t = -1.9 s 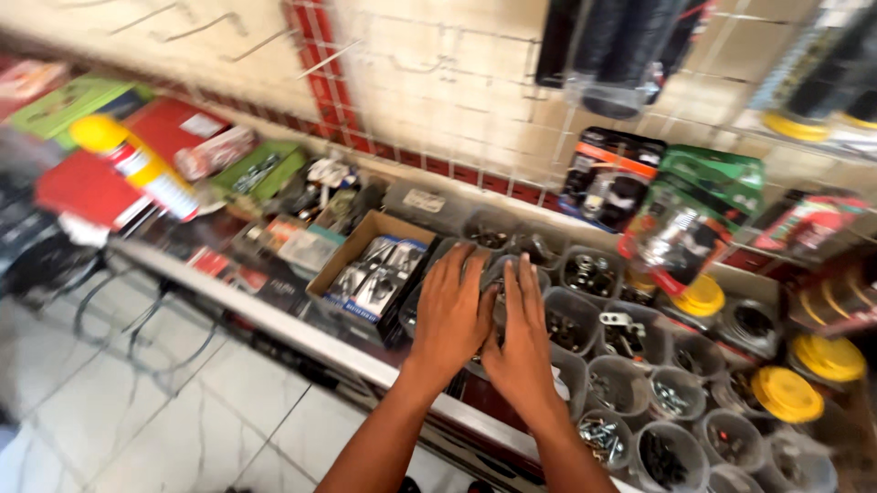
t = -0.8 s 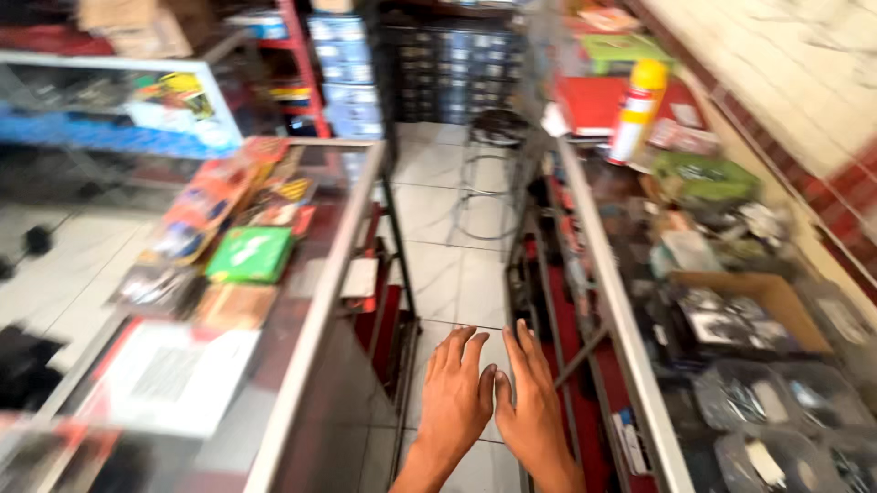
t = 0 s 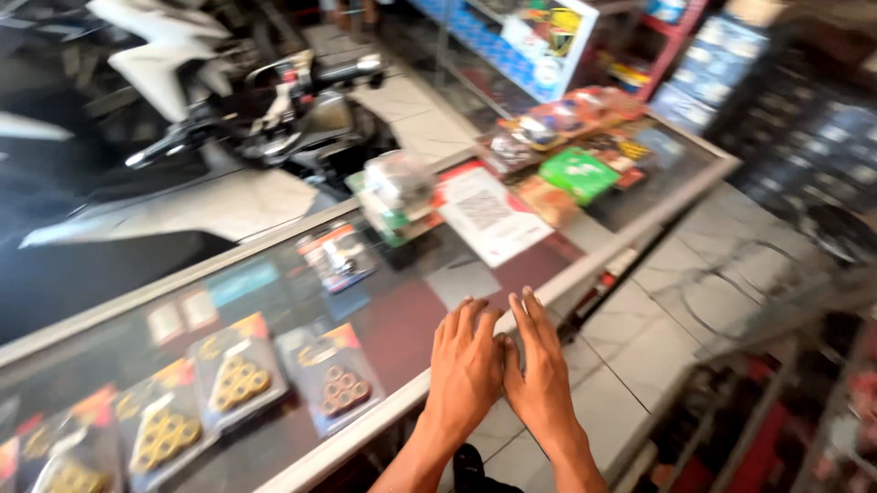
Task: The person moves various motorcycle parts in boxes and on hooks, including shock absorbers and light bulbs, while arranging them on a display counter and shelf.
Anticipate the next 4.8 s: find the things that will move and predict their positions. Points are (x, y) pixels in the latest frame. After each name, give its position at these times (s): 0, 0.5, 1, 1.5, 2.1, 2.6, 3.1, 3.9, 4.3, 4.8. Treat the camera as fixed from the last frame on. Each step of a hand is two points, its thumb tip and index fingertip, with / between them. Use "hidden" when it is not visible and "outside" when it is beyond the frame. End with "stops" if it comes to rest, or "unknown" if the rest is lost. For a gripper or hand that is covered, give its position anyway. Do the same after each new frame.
black and orange LED bulb pack: (337, 256) (337, 256) (278, 283) (275, 302) (371, 302) (524, 361) (674, 393) outside outside outside
left hand: (498, 342)/(495, 308) (347, 329)/(307, 309) (290, 296)/(261, 293) (250, 305)/(245, 302) (354, 325)/(356, 323) (516, 354)/(525, 340) (676, 380)/(685, 379) outside outside unknown
right hand: (511, 343)/(515, 295) (362, 330)/(350, 297) (304, 334)/(288, 284) (291, 330)/(290, 299) (395, 302)/(386, 290) (551, 361)/(541, 358) (710, 407)/(696, 410) outside outside outside

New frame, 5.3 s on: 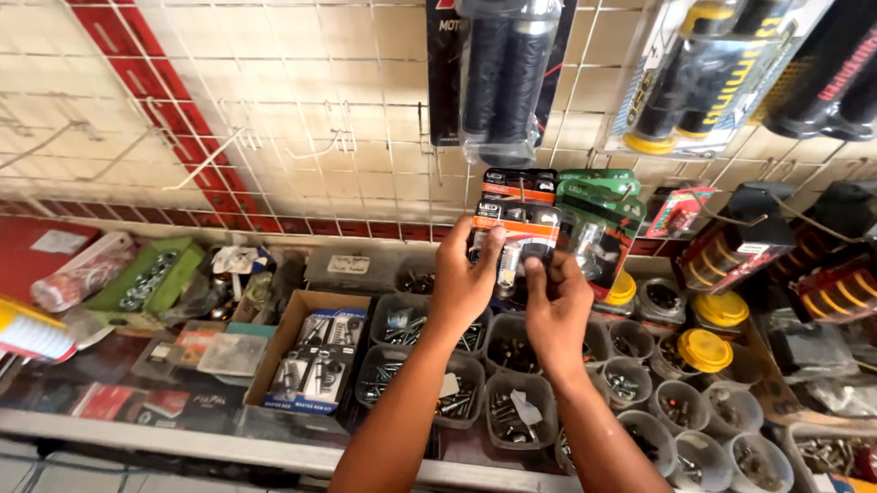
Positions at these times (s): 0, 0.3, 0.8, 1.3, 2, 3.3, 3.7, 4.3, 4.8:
black and orange LED bulb pack: (514, 251) (517, 233) (522, 223) (526, 222) stops
left hand: (502, 227)/(498, 224) (505, 211)/(498, 204) (515, 210)/(487, 201) (515, 213)/(491, 207) (513, 220)/(490, 211) (587, 248)/(586, 239) (583, 254)/(569, 231) (510, 189)/(501, 166) (509, 192)/(499, 170)
right hand: (531, 259)/(534, 260) (511, 267)/(561, 225) (513, 289)/(546, 242) (579, 245)/(644, 208) (637, 230)/(629, 236) (649, 245)/(638, 240) (648, 249)/(646, 248) (560, 295)/(566, 276) (508, 293)/(518, 247)

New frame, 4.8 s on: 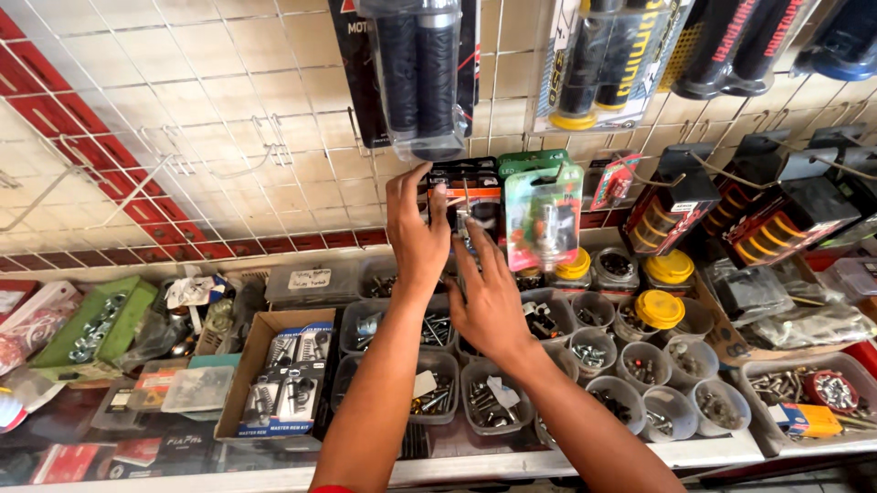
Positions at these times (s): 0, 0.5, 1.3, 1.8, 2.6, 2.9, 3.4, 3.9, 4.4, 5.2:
green LED bulb pack: (543, 218) (542, 216) (541, 216) (533, 202) stops
left hand: (441, 185)/(428, 164) (441, 186)/(426, 169) (440, 214)/(419, 193) (405, 308)/(387, 277) outside outside outside unknown
right hand: (456, 285)/(458, 238) (529, 257)/(543, 223) (508, 265)/(519, 232) (429, 340)/(414, 297) outside outside outside unknown

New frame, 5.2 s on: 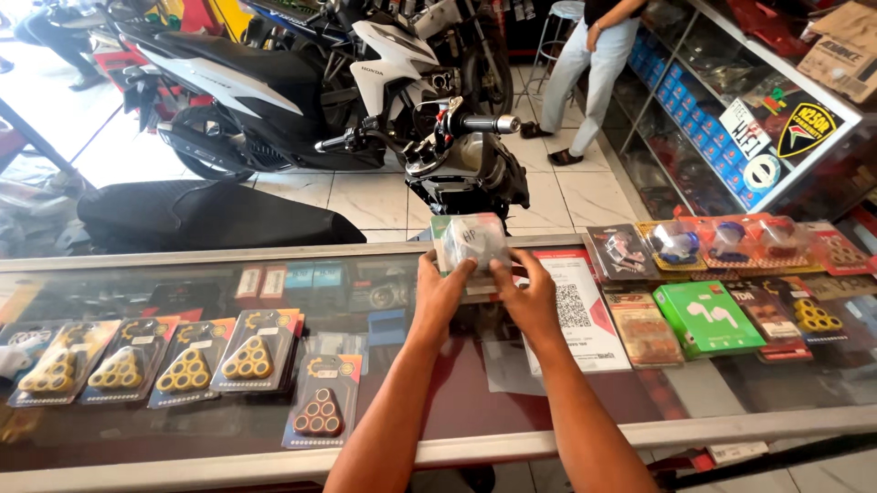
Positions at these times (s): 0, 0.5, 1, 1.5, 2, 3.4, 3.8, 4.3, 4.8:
clear HP blister pack with green, white and orange card: (473, 248) (506, 282) (580, 362) outside outside hidden hidden hidden hidden
left hand: (470, 261)/(440, 252) (500, 305)/(475, 282) (566, 397)/(548, 355) outside/(708, 490) outside unknown
right hand: (493, 264)/(500, 255) (522, 308)/(540, 290) (582, 402)/(615, 387) outside outside unknown

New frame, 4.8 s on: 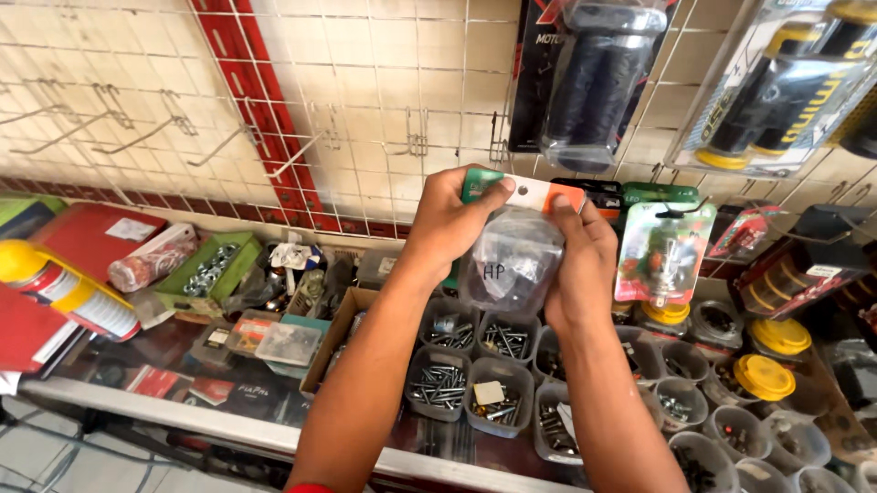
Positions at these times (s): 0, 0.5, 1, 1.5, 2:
clear HP blister pack with green, white and orange card: (514, 248) (501, 238) (486, 204) (479, 179) (481, 173)
left hand: (511, 183)/(513, 189) (497, 177)/(499, 185) (487, 154)/(485, 164) (482, 129)/(467, 141) (478, 134)/(449, 127)
right hand: (561, 198)/(548, 187) (549, 191)/(538, 186) (483, 207)/(520, 163) (486, 183)/(518, 151) (469, 207)/(497, 153)

